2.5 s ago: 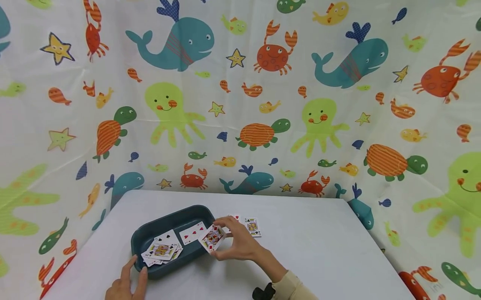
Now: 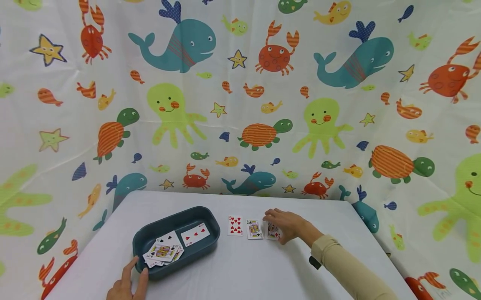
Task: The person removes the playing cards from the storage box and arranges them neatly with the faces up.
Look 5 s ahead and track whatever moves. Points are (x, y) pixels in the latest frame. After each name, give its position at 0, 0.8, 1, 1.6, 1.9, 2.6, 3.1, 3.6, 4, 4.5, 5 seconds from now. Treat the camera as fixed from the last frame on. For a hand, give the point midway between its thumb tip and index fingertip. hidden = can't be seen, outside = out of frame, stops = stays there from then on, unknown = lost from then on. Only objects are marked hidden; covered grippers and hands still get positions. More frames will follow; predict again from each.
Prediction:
right hand: (266, 233) (264, 227) (262, 224) (243, 226) (229, 228) (194, 227) (178, 230) (168, 236) (159, 240) (156, 244) (157, 245)

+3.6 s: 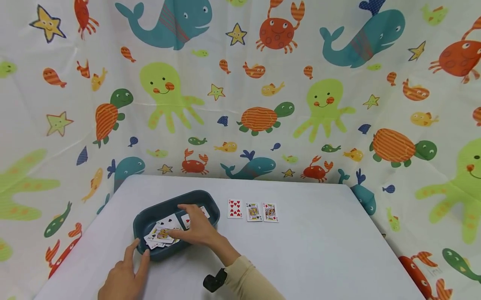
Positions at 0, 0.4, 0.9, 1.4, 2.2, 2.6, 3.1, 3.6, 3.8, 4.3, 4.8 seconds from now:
king of spades playing card: (163, 234) (163, 234) (162, 235) (162, 234) (162, 234) (165, 233) (165, 235) (166, 234) (166, 230) (170, 220) (176, 216)
right hand: (167, 221) (159, 225) (156, 228) (157, 229) (159, 233) (162, 233) (164, 235) (165, 236) (165, 234) (168, 224) (174, 220)

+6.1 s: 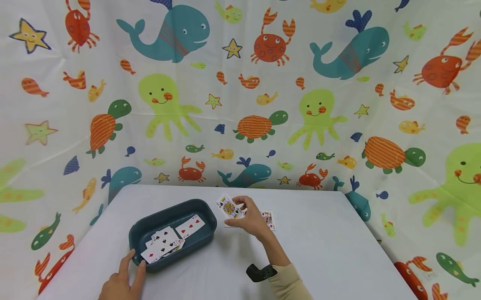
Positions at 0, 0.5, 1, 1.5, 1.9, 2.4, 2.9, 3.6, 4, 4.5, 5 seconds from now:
king of spades playing card: (229, 208) (253, 207) (270, 208) (283, 213) (284, 218) stops
right hand: (225, 211) (249, 210) (267, 211) (280, 217) (282, 222) (281, 223) (280, 217) (258, 209) (244, 207) (221, 208) (195, 221)

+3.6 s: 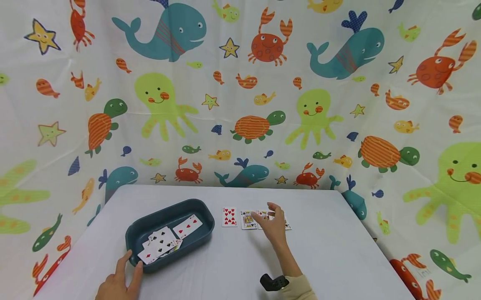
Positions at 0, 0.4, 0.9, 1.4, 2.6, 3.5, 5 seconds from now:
right hand: (256, 209) (242, 207) (219, 208) (193, 221) (155, 235) (150, 237) (153, 248)

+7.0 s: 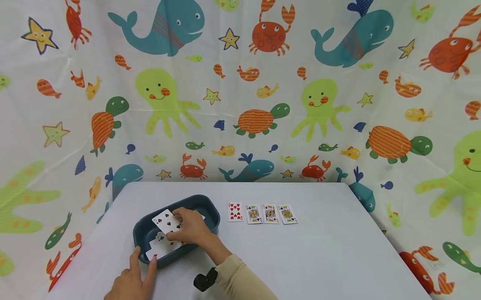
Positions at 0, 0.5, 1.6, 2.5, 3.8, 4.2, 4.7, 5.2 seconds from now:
five of spades playing card: (167, 223) (179, 218) (227, 225) (237, 238) hidden (239, 242) stops
right hand: (165, 226) (176, 221) (222, 228) (233, 244) (210, 222) (194, 224) (175, 233) (163, 238)

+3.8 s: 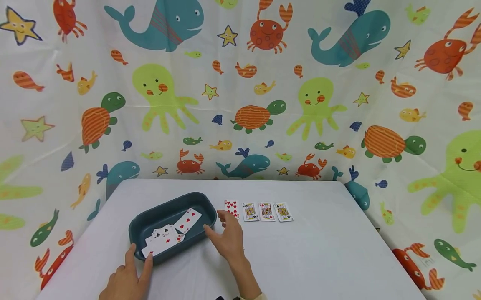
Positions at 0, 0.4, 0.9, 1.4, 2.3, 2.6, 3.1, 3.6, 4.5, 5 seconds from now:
two of diamonds playing card: (159, 245) (159, 245) (159, 245) (159, 245) (157, 248) (155, 249) (156, 248) (156, 246) (170, 228) (185, 222)
right hand: (207, 220) (190, 221) (172, 229) (159, 235) (150, 244) (149, 248) (150, 249) (150, 247) (161, 230) (177, 223)

